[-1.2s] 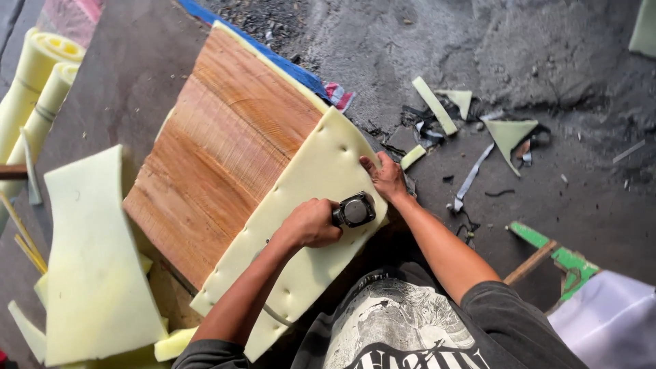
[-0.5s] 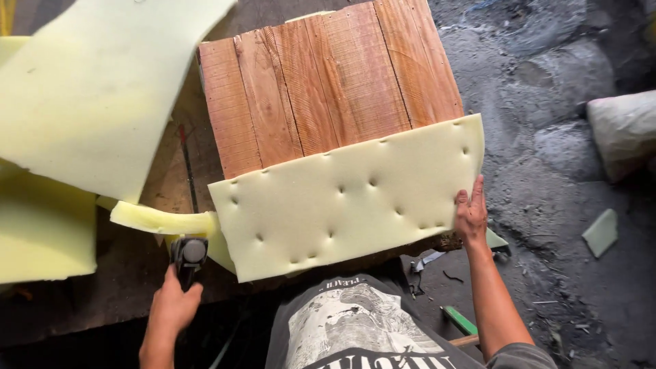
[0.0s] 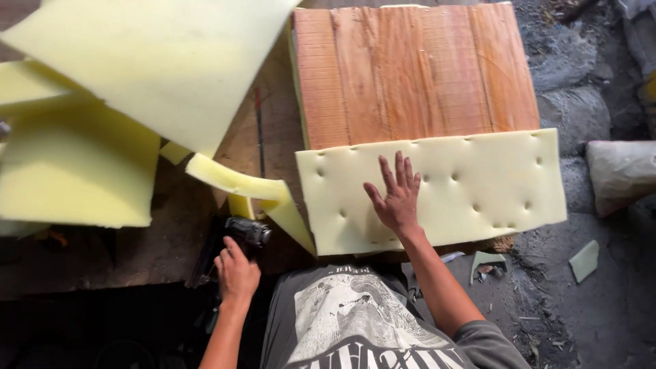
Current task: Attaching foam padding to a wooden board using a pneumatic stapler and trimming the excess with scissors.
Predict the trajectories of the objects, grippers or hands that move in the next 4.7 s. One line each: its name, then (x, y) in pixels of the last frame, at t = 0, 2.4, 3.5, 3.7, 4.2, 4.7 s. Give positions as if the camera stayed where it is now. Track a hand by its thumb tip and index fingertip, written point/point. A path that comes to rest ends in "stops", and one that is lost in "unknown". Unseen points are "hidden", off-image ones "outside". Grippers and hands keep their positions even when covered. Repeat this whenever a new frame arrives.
orange-handled scissors: hidden (84, 256) (397, 285) (409, 259) (394, 267) (371, 259)
left hand: (251, 263)/(226, 239) (101, 278)/(99, 295) (437, 284)/(423, 281) (444, 268)/(436, 267) (419, 279)/(424, 283) (392, 274)/(393, 282)
right hand: (368, 189)/(382, 160) (345, 213)/(334, 199) (356, 238)/(326, 230) (357, 231)/(332, 217) (359, 236)/(342, 205) (359, 238)/(339, 208)

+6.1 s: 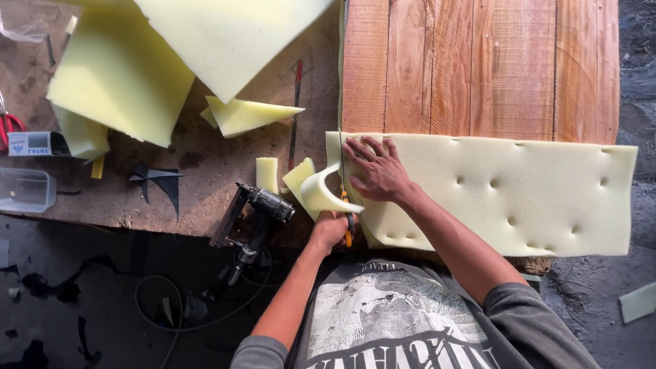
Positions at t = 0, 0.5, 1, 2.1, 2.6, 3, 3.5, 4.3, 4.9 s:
orange-handled scissors: (344, 200) (334, 198) (333, 275) (407, 270) (425, 255) (435, 245) (442, 238) (432, 206) (428, 150)
left hand: (357, 218)/(356, 225) (345, 215)/(344, 218) (308, 309)/(308, 299) (398, 306)/(394, 309) (418, 289)/(415, 293) (428, 280)/(428, 283) (438, 272)/(437, 276) (409, 229)/(406, 230) (401, 136)/(397, 132)
right hand: (352, 181)/(343, 147) (355, 189)/(354, 153) (416, 251)/(434, 237) (437, 240)/(436, 240) (434, 239)/(433, 240) (430, 240)/(432, 242) (476, 192)/(462, 187) (475, 196)/(473, 192) (483, 197)/(481, 193)

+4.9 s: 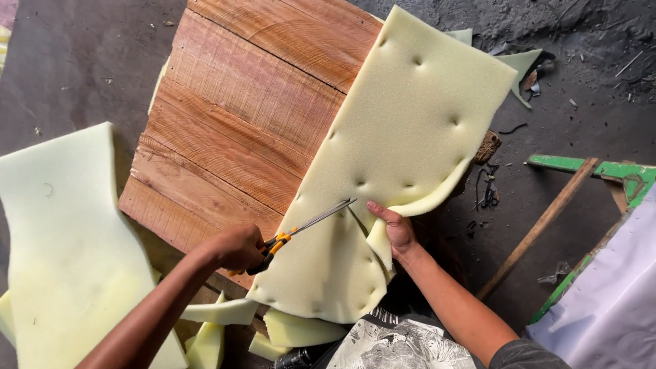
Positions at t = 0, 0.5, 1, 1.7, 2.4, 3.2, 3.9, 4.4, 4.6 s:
orange-handled scissors: (292, 233) (293, 205) (298, 203) (308, 202) (313, 203) (346, 203) (366, 226) (390, 232) (401, 235)
triangular foam offcut: hidden hidden hidden (392, 236) (396, 244) (397, 241) (407, 248) (432, 259) (440, 262)
left hand: (262, 266)/(256, 269) (250, 224)/(249, 227) (256, 223)/(254, 222) (268, 220)/(265, 220) (269, 217)/(268, 217) (308, 218)/(305, 218) (342, 253)/(338, 253) (369, 264)/(365, 266) (379, 272)/(377, 273)
right hand: (366, 200)/(365, 191) (372, 203)/(372, 192) (374, 204)/(370, 197) (381, 213)/(379, 206) (416, 200)/(413, 208) (415, 209)/(413, 209) (416, 215)/(412, 217) (430, 221)/(427, 222) (433, 223)/(432, 221)

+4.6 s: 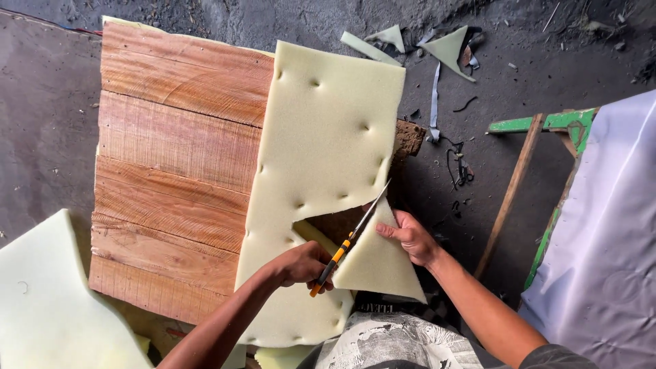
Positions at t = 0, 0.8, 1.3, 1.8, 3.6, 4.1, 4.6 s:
orange-handled scissors: (347, 242) (395, 204) (411, 182) (416, 156) (360, 80) (340, 115) outside
triangular foam offcut: (380, 259) (438, 160) hidden hidden hidden hidden hidden
tapered foam offcut: hidden hidden hidden hidden (372, 50) (310, 54) (253, 57)
left hand: (334, 283)/(333, 285) (415, 246)/(414, 239) (441, 217)/(442, 213) (453, 175)/(452, 170) (385, 78)/(388, 77) (385, 115)/(390, 127) (288, 355)/(292, 357)
right hand: (370, 223)/(369, 222) (387, 108)/(384, 113) (390, 105)/(396, 109) (394, 106)/(394, 111) (428, 51)/(422, 61) unknown

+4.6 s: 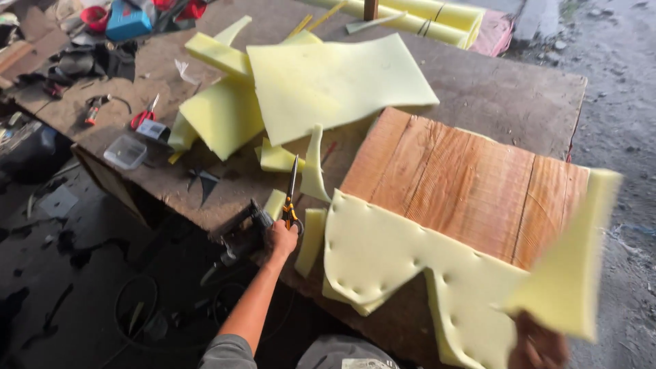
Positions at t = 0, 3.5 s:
tapered foam offcut: (569, 269) (370, 128)
left hand: (295, 224)/(289, 227) (564, 148)/(560, 153)

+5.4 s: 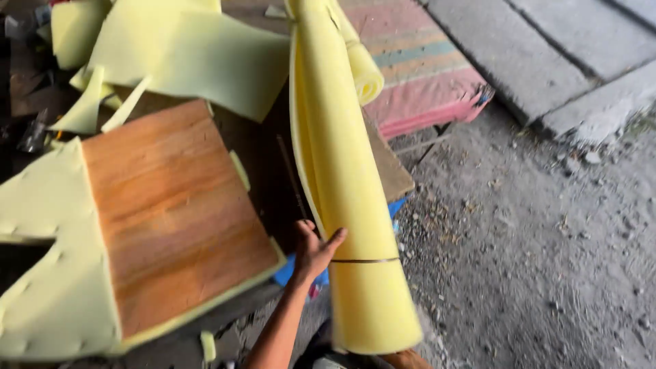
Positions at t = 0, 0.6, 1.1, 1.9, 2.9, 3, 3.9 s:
large yellow foam roll: (343, 179) (294, 202) (297, 217) (321, 219) (325, 209) (323, 214) (323, 227)
red-tipped hacksaw blade: (293, 179) (290, 268) (305, 290) (348, 312) (332, 269) (330, 283) outside
left hand: (340, 224)/(314, 223) (303, 313)/(307, 309) (321, 337)/(319, 329) (369, 361)/(365, 354) (345, 317)/(349, 314) (344, 335)/(349, 332) outside

